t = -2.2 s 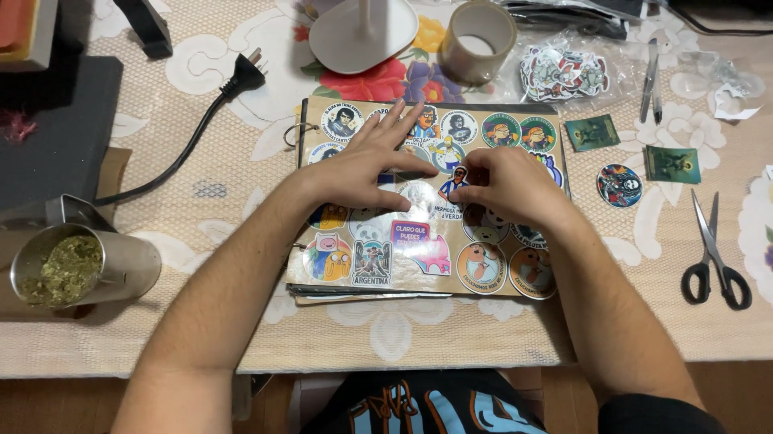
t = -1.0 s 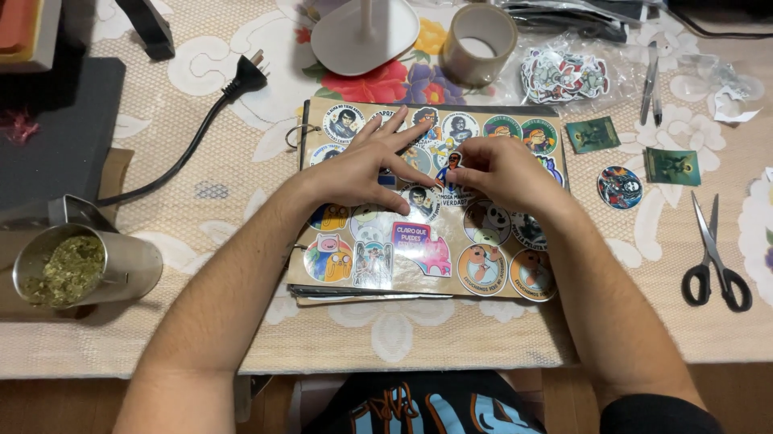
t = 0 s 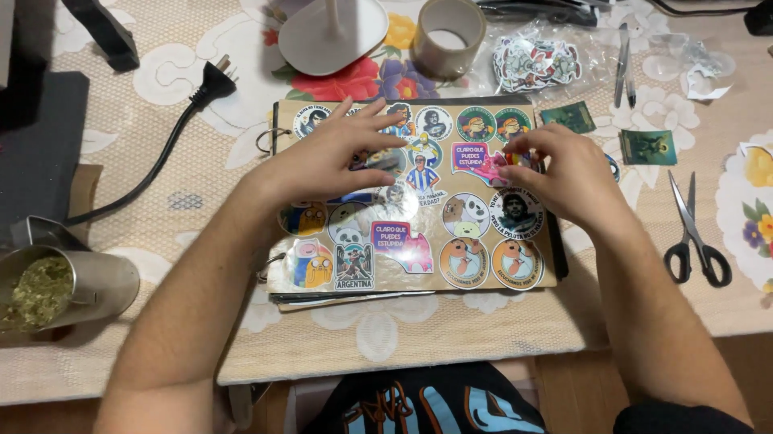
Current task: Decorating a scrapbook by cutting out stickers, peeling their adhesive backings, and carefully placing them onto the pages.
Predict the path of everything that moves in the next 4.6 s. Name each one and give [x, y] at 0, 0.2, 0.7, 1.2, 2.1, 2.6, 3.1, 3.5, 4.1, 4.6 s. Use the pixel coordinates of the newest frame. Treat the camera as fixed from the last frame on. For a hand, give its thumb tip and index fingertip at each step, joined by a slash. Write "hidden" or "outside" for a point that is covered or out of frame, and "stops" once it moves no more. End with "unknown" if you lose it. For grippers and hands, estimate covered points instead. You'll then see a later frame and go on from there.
pink and purple text sticker: [479, 163] [477, 159] [470, 172] [457, 169] [465, 166] stops
round green cartoon girl sticker: [476, 124] [476, 124] [476, 124] [471, 126] [464, 128] [467, 131] [463, 131] [457, 129] hidden hidden
left hand: [396, 188]/[414, 144] [432, 200]/[446, 114] [446, 208]/[462, 124] [446, 208]/[462, 123] [453, 159]/[453, 86] [451, 164]/[451, 104] [451, 163]/[448, 103] [449, 162]/[451, 99] [480, 178]/[494, 137] [479, 181]/[479, 143]
right hand: [501, 176]/[506, 151] [477, 180]/[489, 145] [475, 162]/[482, 162] [456, 158]/[465, 153] [475, 141]/[478, 111] [473, 123]/[478, 119] [469, 123]/[474, 119] [461, 122]/[478, 96] [508, 137]/[512, 120] [501, 129]/[513, 118]

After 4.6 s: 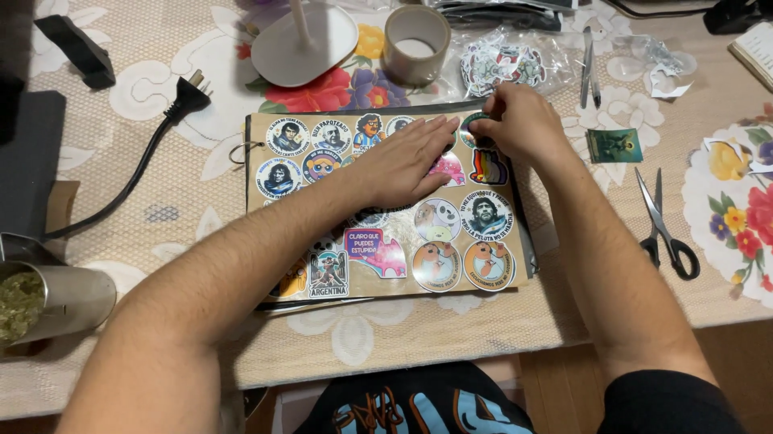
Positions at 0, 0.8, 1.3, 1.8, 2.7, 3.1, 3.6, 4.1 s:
rainbow cats sticker: [488, 166] [488, 166] [488, 166] [488, 166] [488, 168] [492, 169] [479, 154] [471, 154]
left hand: [452, 178]/[452, 141] [458, 183]/[448, 126] [459, 184]/[447, 128] [461, 185]/[454, 124] [469, 193]/[481, 127] [469, 192]/[480, 127] [467, 194]/[476, 111] [468, 194]/[475, 107]
right hand: [474, 128]/[486, 116] [475, 127]/[476, 120] [473, 127]/[475, 121] [468, 126]/[475, 111] [488, 162]/[492, 157] [488, 165]/[493, 161] [474, 149]/[478, 140] [467, 155]/[475, 138]

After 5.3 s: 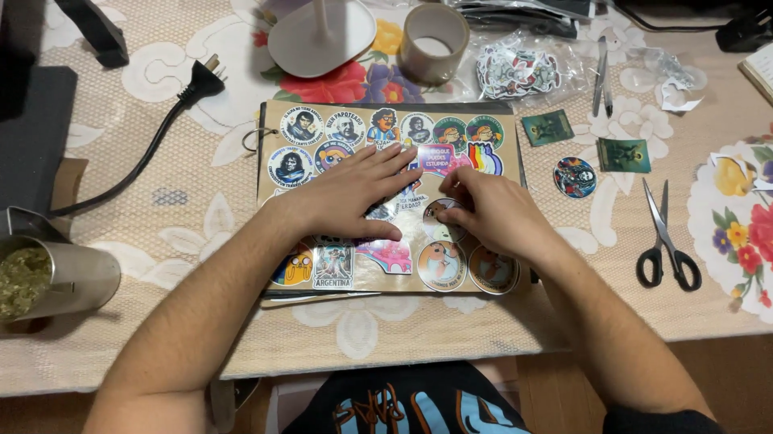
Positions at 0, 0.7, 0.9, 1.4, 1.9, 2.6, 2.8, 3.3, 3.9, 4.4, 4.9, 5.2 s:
round three bears sticker: [443, 218] [449, 187] [447, 188] [435, 189] hidden hidden hidden hidden hidden [440, 182] stops
round Maradona portrait sticker: [493, 219] [493, 219] [493, 219] [493, 219] [494, 214] [494, 218] [495, 220] [502, 196] [495, 190] [501, 185] stops
left hand: [408, 239]/[422, 169] [404, 240]/[423, 175] [404, 242]/[420, 166] [405, 239]/[424, 181] [466, 242]/[492, 162] [475, 257]/[503, 168] [476, 257]/[503, 169] [478, 257]/[500, 136] [476, 259]/[500, 136] [405, 208]/[421, 165] [320, 222]/[335, 195] [413, 266]/[431, 228]
right hand: [445, 217]/[451, 198] [453, 181]/[460, 174] [451, 180]/[457, 171] [441, 180]/[457, 161] [497, 225]/[511, 192] [499, 205]/[505, 199] [504, 211]/[508, 208] [514, 186]/[518, 176] [500, 184]/[509, 165] [456, 254]/[463, 230] [440, 279]/[454, 240] [445, 274]/[453, 243]

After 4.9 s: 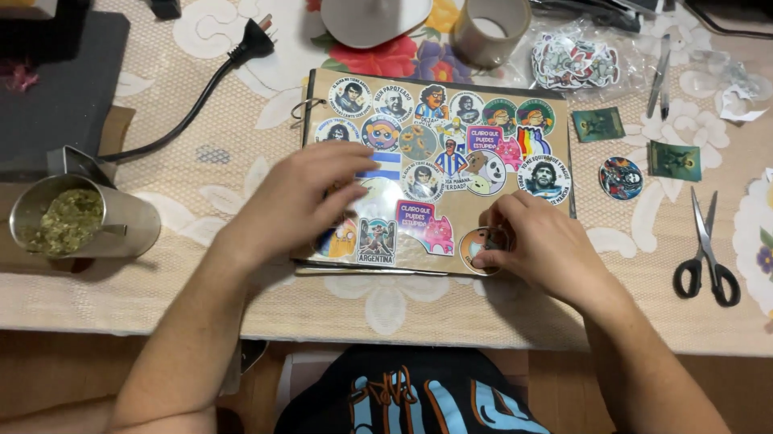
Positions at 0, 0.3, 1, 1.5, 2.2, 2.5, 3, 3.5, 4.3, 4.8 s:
round orange hamster sticker: [483, 250] [483, 248] [475, 200] [457, 212] hidden hidden hidden hidden [455, 210] [455, 210]
round orange hamster sticker: [530, 257] [530, 257] [530, 257] [530, 257] [531, 252] [528, 259] [528, 260] [530, 261] [534, 222] [501, 203]
left hand: [368, 193]/[385, 167] [451, 248]/[472, 212] [442, 259]/[451, 223] [440, 255]/[446, 213] [503, 289]/[541, 214] [514, 287]/[565, 213] [505, 292]/[564, 213] [504, 292]/[563, 213] [511, 156]/[526, 119] [463, 224]/[478, 198]
right hand: [475, 264]/[492, 227] [480, 260]/[491, 231] [486, 198]/[496, 191] [457, 203]/[470, 195] [534, 269]/[550, 233] [531, 264]/[553, 240] [544, 261]/[549, 260] [544, 265]/[553, 267] [542, 221]/[555, 197] [508, 201]/[517, 178]

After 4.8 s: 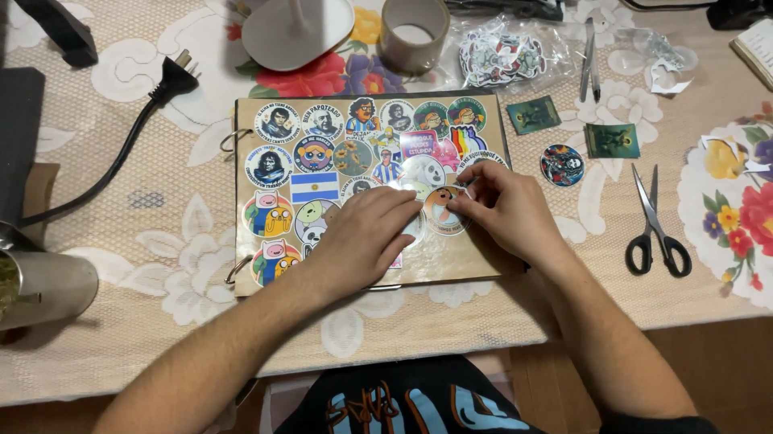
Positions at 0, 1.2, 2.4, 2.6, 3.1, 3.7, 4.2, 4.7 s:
left hand: [409, 237]/[420, 208] [449, 287]/[451, 207] outside unknown
right hand: [454, 206]/[459, 182] [466, 222]/[459, 224] outside outside unknown

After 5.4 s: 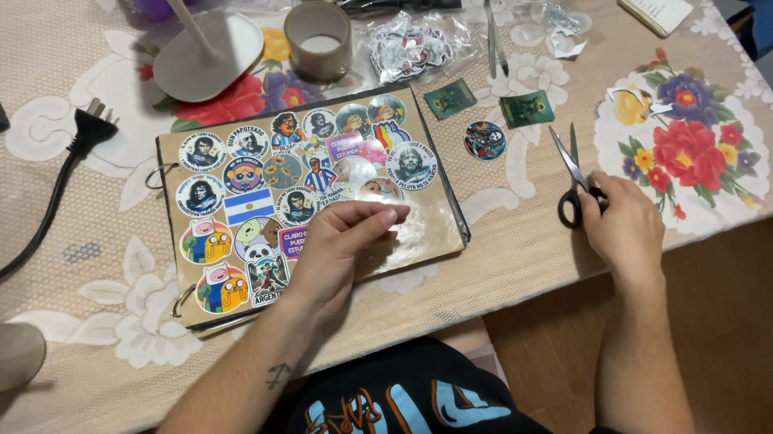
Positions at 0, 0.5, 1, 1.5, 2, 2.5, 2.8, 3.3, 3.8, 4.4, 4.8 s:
black-handled scissors: [579, 180] [582, 186] [432, 315] [407, 289] [415, 265] [572, 182] [562, 179] stops
round dark skull sticker: [484, 140] [484, 140] [484, 140] [484, 140] [484, 140] [484, 140] [484, 140] [473, 151] [406, 236] stops
left hand: [397, 215]/[397, 206] [389, 214]/[386, 212] [375, 210]/[373, 212] [358, 202]/[359, 186] [405, 234]/[357, 173] [352, 195]/[283, 138] [335, 188]/[311, 147] [378, 216]/[309, 149] [388, 234]/[377, 214] [386, 233]/[392, 229] [387, 229]/[340, 176]
right hand: [585, 195]/[595, 174] [577, 210]/[592, 206] [433, 358]/[448, 329] [410, 320]/[430, 294] [435, 265]/[453, 252] [568, 213]/[597, 172] [546, 159]/[548, 157] [475, 148]/[476, 145] [420, 238]/[425, 242] [418, 243]/[421, 247] [422, 223]/[422, 227]

